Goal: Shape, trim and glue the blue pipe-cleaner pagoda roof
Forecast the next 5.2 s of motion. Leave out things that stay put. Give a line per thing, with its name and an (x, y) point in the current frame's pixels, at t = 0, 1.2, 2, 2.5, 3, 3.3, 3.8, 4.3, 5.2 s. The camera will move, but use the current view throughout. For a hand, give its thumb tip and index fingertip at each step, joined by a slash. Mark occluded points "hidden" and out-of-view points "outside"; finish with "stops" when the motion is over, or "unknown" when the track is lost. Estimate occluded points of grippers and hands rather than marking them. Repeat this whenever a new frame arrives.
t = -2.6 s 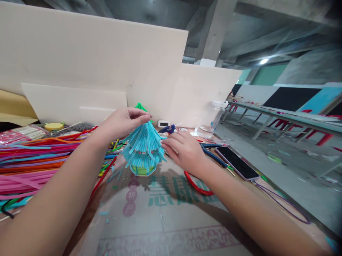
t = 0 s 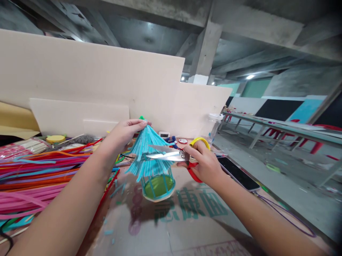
scissors with red and yellow handles: (184, 156) (185, 153) (183, 158) (183, 158) (184, 153) (192, 146) (189, 156) (186, 159) (185, 159)
right hand: (179, 163)/(181, 149) (179, 162)/(180, 147) (180, 163)/(184, 151) (179, 165)/(182, 150) (181, 162)/(184, 149) (186, 153)/(189, 141) (184, 162)/(187, 148) (181, 165)/(185, 151) (180, 165)/(184, 150)

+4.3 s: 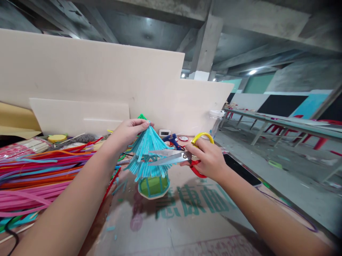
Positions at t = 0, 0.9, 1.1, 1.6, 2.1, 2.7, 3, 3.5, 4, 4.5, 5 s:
blue pipe-cleaner pagoda: (151, 159) (151, 160) (151, 161) (150, 159) (151, 156) (152, 156) (153, 157) (152, 159) (155, 163) stops
scissors with red and yellow handles: (186, 156) (186, 156) (185, 156) (183, 155) (185, 161) (185, 167) (186, 166) (187, 165) (188, 166) (188, 169) (188, 169)
left hand: (155, 123)/(153, 128) (155, 124)/(154, 128) (156, 124)/(154, 129) (156, 125)/(154, 129) (155, 129)/(152, 131) (157, 133)/(156, 132) (161, 145)/(160, 135) (160, 132)/(157, 134) (163, 134)/(160, 137) (163, 134)/(159, 138) (161, 136)/(158, 138)
right hand: (181, 162)/(185, 148) (181, 162)/(184, 148) (181, 163)/(184, 148) (181, 161)/(184, 149) (185, 165)/(182, 155) (181, 154)/(180, 152) (176, 160)/(172, 155) (192, 157)/(187, 156) (194, 160)/(190, 159) (192, 162)/(192, 163) (198, 151)/(195, 147)

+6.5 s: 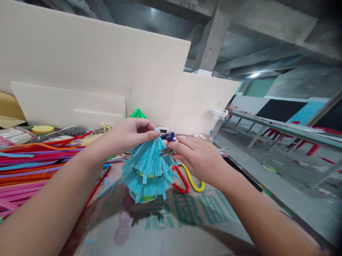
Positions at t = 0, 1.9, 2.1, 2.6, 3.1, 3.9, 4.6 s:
small thread snips: (169, 151) (204, 121) (199, 123) (172, 149) (168, 152) (167, 154) (169, 153)
right hand: (173, 155)/(169, 147) (205, 129)/(201, 117) (200, 132)/(196, 120) (177, 153)/(170, 144) (173, 156)/(167, 147) (172, 157)/(167, 148) (176, 156)/(170, 147)

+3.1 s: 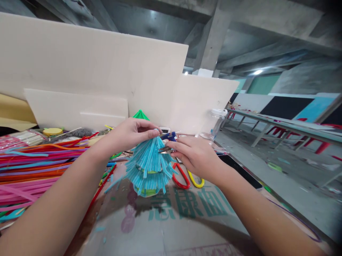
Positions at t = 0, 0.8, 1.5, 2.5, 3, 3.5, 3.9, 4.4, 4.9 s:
small thread snips: (168, 149) (167, 151) (169, 150) (170, 149) (167, 151) (171, 146) (173, 143) (168, 148) (169, 149)
left hand: (160, 133)/(161, 134) (161, 135)/(163, 137) (162, 136)/(164, 138) (164, 136)/(165, 138) (164, 136)/(165, 138) (162, 133)/(165, 131) (166, 138)/(167, 137) (160, 133)/(158, 137) (160, 133)/(157, 138)
right hand: (172, 153)/(167, 145) (172, 154)/(167, 146) (175, 153)/(169, 145) (175, 152)/(170, 146) (172, 155)/(167, 146) (175, 149)/(171, 143) (176, 147)/(173, 140) (172, 153)/(169, 145) (174, 152)/(171, 147)

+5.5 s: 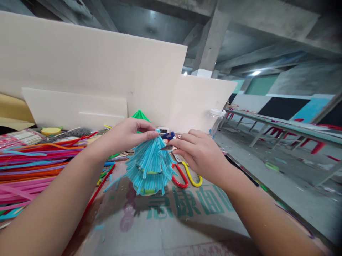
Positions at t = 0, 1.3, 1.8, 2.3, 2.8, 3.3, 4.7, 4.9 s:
small thread snips: (169, 148) (169, 151) (167, 151) (172, 144) (174, 139) (175, 141) (168, 149) (168, 149)
left hand: (159, 134)/(157, 139) (161, 135)/(158, 140) (161, 134)/(158, 140) (156, 131)/(158, 127) (160, 147)/(166, 134) (152, 118)/(151, 130) (160, 131)/(158, 136) (160, 132)/(157, 137)
right hand: (174, 151)/(169, 144) (173, 153)/(167, 146) (172, 153)/(166, 148) (174, 150)/(171, 141) (176, 145)/(176, 138) (175, 146)/(175, 138) (172, 153)/(170, 147) (173, 152)/(170, 148)

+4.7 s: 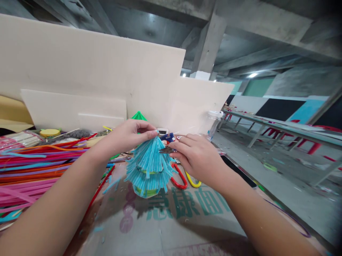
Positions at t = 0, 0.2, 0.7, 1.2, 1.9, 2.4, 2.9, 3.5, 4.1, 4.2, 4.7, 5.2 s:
left hand: (159, 133)/(157, 138) (159, 133)/(157, 139) (159, 134)/(159, 138) (164, 136)/(164, 140) (162, 135)/(161, 139) stops

